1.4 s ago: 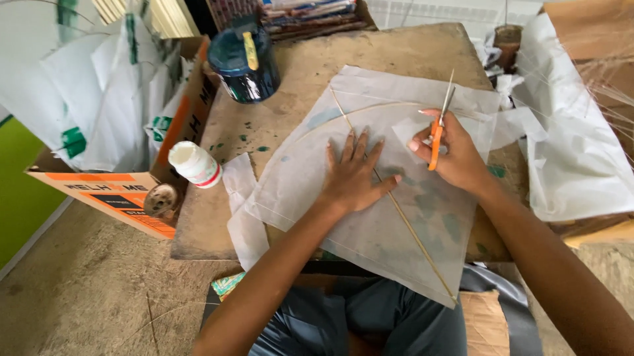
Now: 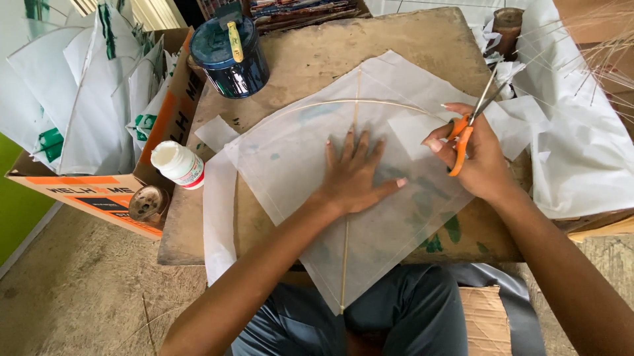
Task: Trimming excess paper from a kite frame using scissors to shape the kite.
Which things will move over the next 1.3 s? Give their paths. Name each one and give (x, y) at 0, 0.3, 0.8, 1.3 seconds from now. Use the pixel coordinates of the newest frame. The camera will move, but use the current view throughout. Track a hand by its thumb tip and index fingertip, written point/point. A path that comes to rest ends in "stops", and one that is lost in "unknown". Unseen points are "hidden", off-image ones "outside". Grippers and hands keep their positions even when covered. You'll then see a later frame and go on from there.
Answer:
white paper kite with bamboo frame: (352, 168) (357, 165) (353, 156) (348, 155)
orange-handled scissors: (470, 124) (473, 121) (473, 120) (507, 131)
left hand: (403, 183)/(383, 142) (405, 188)/(397, 145) (361, 187)/(372, 140) (417, 208)/(424, 165)
right hand: (429, 147)/(446, 107) (433, 144)/(448, 106) (435, 142)/(445, 106) (484, 139)/(463, 123)

